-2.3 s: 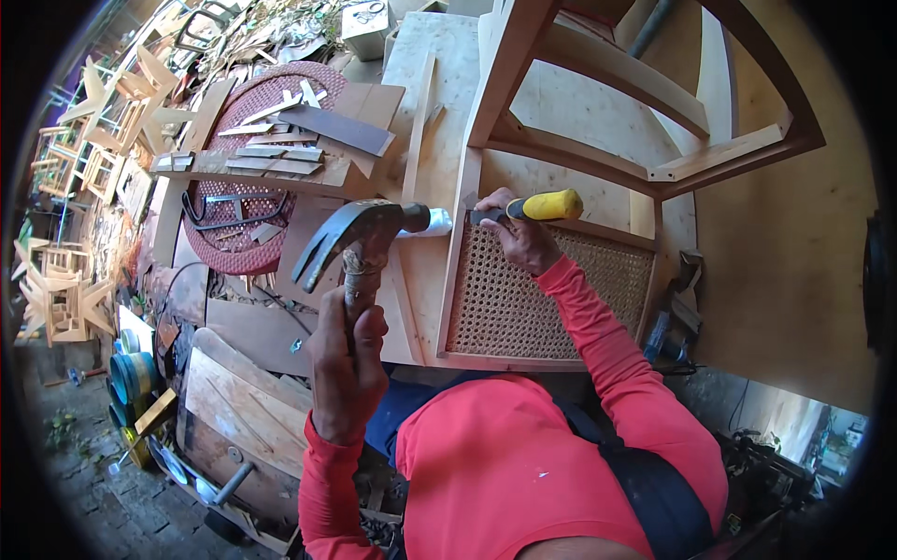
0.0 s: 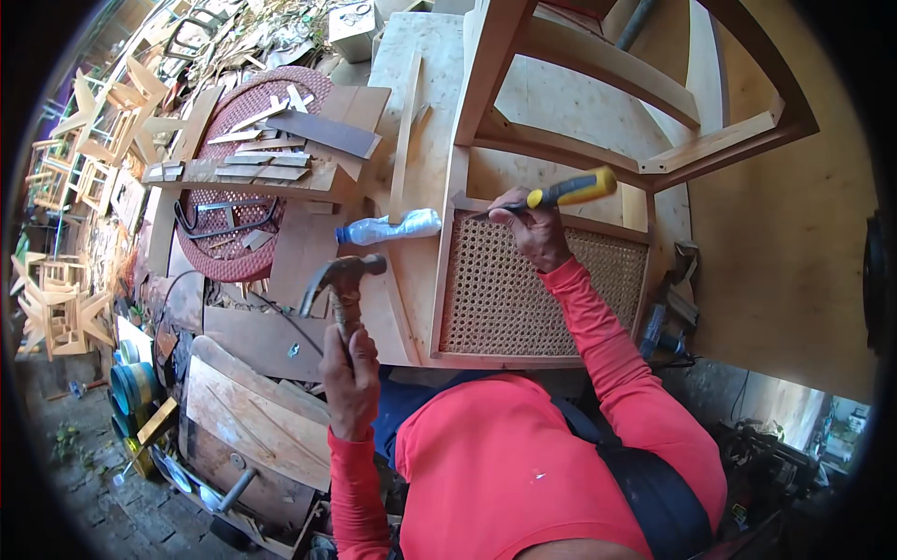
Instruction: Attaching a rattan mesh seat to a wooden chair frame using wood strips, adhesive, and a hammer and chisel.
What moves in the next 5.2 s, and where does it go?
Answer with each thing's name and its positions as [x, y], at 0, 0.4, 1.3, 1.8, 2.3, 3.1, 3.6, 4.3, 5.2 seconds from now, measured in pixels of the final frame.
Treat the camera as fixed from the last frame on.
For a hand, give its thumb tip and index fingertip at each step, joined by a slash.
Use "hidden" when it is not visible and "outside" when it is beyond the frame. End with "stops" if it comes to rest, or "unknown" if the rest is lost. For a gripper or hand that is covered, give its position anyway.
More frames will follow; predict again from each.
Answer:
claw hammer with wooden handle: [348, 311] [378, 330] [383, 327] [387, 315] [242, 487] [358, 344] [376, 333] [366, 335] [364, 325]
chisel with yellow and black handle: [540, 199] [520, 198] [501, 222] [484, 222] [448, 218] [487, 159] [496, 221] [514, 173] [435, 310]
left hand: [356, 331]/[364, 334] [388, 342]/[388, 353] [394, 342]/[394, 348] [397, 332]/[396, 334] [328, 416]/[308, 369] [368, 360]/[374, 361] [389, 353]/[392, 354] [381, 333]/[375, 341] [442, 326]/[434, 309]
right hand: [494, 215]/[495, 209] [484, 212]/[486, 206] [472, 219]/[479, 216] [469, 219]/[471, 214] [461, 220]/[454, 212] [467, 195]/[468, 189] [472, 217]/[473, 212] [483, 208]/[482, 209] [506, 209]/[518, 191]

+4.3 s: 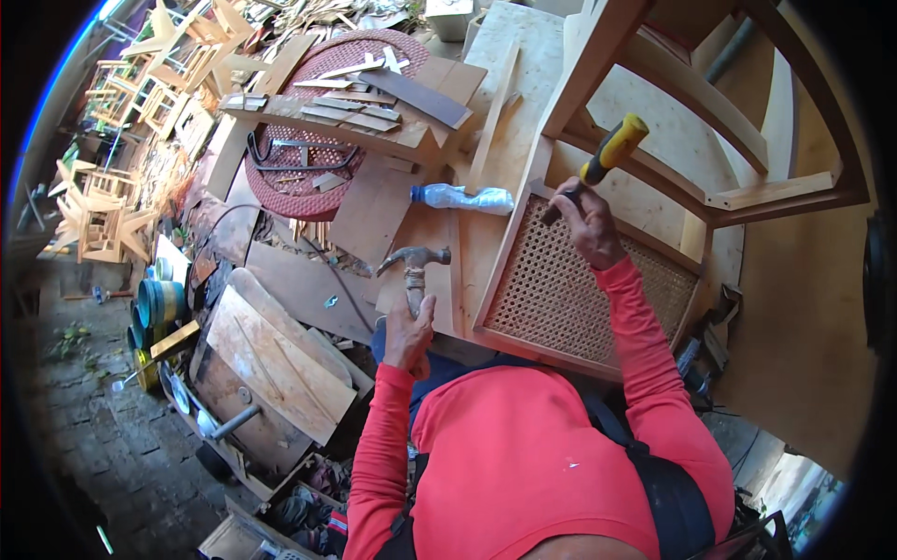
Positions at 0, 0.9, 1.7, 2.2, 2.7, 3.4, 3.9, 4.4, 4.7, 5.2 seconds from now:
claw hammer with wooden handle: [415, 294] [426, 275] stops
chisel with yellow and black handle: [591, 172] [489, 285] [499, 271] [498, 277] [498, 266] [454, 252] [501, 272] [496, 263] [471, 268] [496, 273]
left hand: [429, 296]/[420, 303] [493, 301]/[488, 283] [502, 282]/[500, 272] [499, 289]/[498, 287] [499, 277]/[499, 284] [463, 270]/[461, 264] [503, 286]/[505, 281] [492, 275]/[485, 262] [485, 286]/[478, 276] [501, 292]/[497, 274]
right hand: [556, 199]/[556, 199] [576, 206]/[590, 192] [567, 207]/[581, 216] stops

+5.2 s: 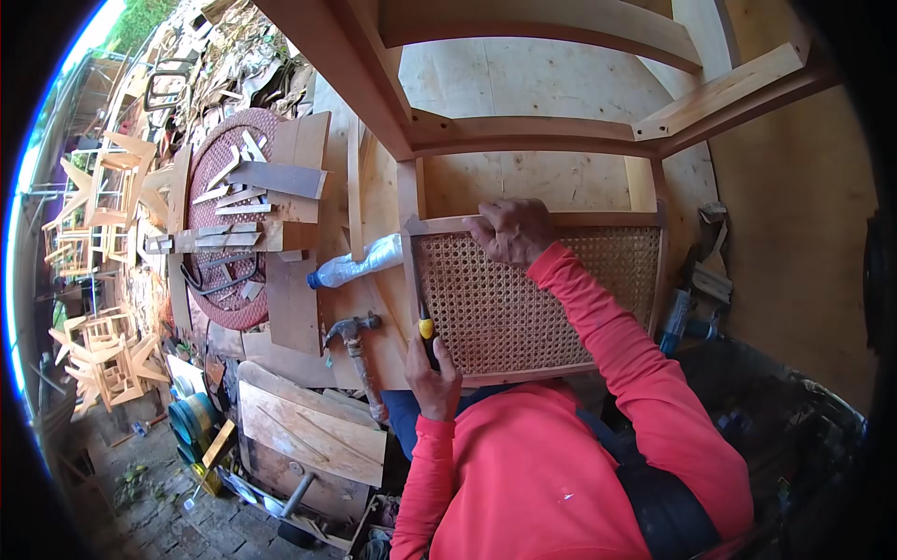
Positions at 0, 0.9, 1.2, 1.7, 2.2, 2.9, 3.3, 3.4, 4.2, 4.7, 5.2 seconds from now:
chisel with yellow and black handle: [425, 321] [388, 314] [430, 329] [422, 318] [358, 310] [420, 385] [412, 374] [391, 382] [411, 411] [396, 409] [396, 406]
left hand: [436, 338]/[426, 321] [390, 337]/[384, 316] [425, 345]/[439, 347] [417, 327]/[433, 335] [371, 326]/[385, 324] [428, 397]/[437, 398] [421, 392]/[427, 392] [405, 400]/[410, 398] [417, 425]/[424, 424] [405, 422]/[411, 418] [402, 423]/[407, 422]
right hand: [472, 223]/[492, 222] [479, 222]/[497, 222] [479, 221]/[495, 219] [479, 222]/[496, 221] [482, 218]/[498, 220] [455, 198]/[470, 189] [498, 219]/[500, 200] [506, 237]/[506, 220] [434, 244]/[432, 244] [503, 239]/[500, 237] [453, 253]/[445, 249]

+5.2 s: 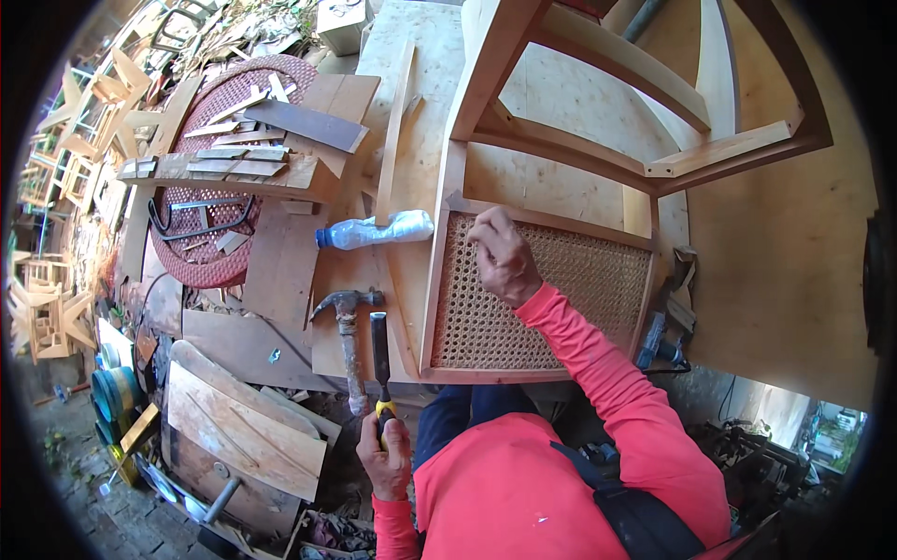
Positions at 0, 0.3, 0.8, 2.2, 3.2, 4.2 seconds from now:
chisel with yellow and black handle: [384, 398] [378, 400] [396, 385] [435, 395] [458, 294] [464, 294]
left hand: [391, 418]/[395, 418] [385, 420]/[389, 421] [401, 407]/[401, 408] [429, 411]/[427, 401] [460, 314]/[456, 311] [467, 317]/[464, 314]
right hand: [478, 239]/[473, 232] [460, 225]/[466, 223] [474, 214]/[481, 215] [533, 279]/[541, 271] [506, 220]/[503, 201] [506, 221]/[500, 202]

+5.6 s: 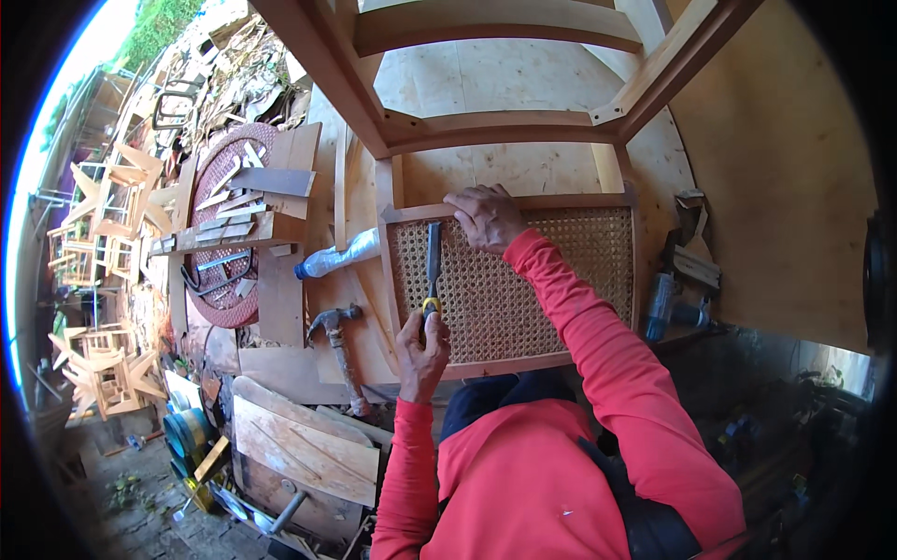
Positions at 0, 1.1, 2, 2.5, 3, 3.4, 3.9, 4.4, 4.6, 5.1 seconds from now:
chisel with yellow and black handle: [432, 297] [426, 297] [392, 298] [416, 308] [420, 301] [425, 296] [412, 306] [414, 295] [418, 297] [362, 334]
left hand: [434, 310]/[444, 322] [429, 308]/[435, 321] [397, 314]/[413, 313] [418, 322]/[428, 331] [425, 312]/[433, 322] [433, 307]/[440, 320] [415, 318]/[424, 326] [416, 304]/[423, 319] [423, 303]/[430, 315] [364, 348]/[381, 338]
right hand: [458, 214]/[448, 198] [453, 223]/[443, 202] [455, 217]/[446, 195] [431, 165]/[445, 160] [426, 222]/[428, 202] [431, 222]/[429, 218] [426, 217]/[431, 199] [436, 215]/[436, 207] [438, 214]/[436, 208] [445, 209]/[433, 201]

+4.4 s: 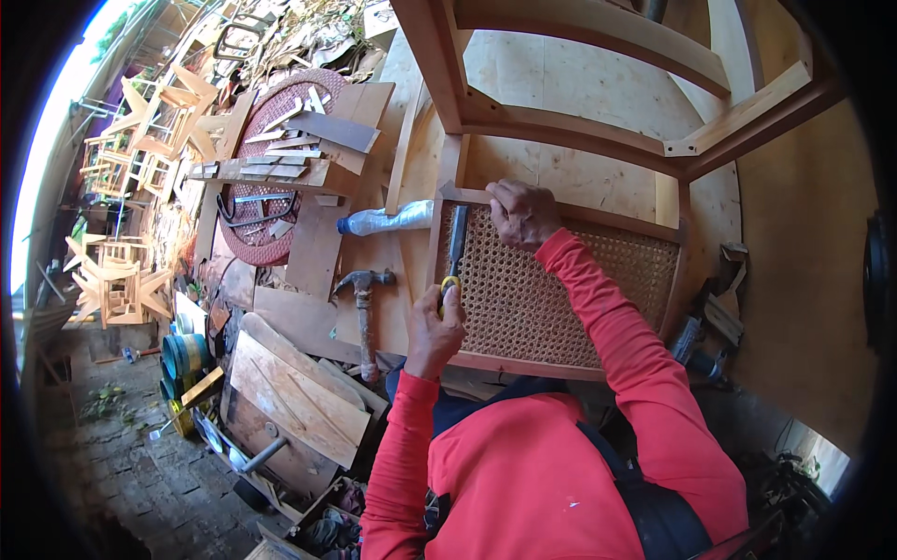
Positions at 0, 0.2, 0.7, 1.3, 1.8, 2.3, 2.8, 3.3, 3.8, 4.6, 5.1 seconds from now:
chisel with yellow and black handle: [453, 276] [456, 278] [393, 303] [388, 351] [363, 384] [378, 388] [396, 393] [398, 390] [454, 380] [525, 301] [497, 320]
left hand: [453, 285]/[456, 301] [460, 286]/[463, 299] [392, 317]/[410, 311] [395, 369]/[407, 365] [372, 399]/[380, 393] [387, 401]/[393, 394] [405, 407]/[411, 401] [405, 405]/[409, 400] [460, 404]/[445, 389] [389, 309]/[366, 299] [386, 307]/[381, 302]
right hand: [492, 202]/[494, 194] [494, 201]/[494, 195] [502, 199]/[491, 187] [485, 256]/[491, 256] [473, 276]/[453, 239] [471, 309]/[445, 280] [470, 325]/[446, 306] [473, 321]/[456, 313] [461, 380]/[440, 371] [499, 311]/[488, 309] [467, 329]/[455, 319]

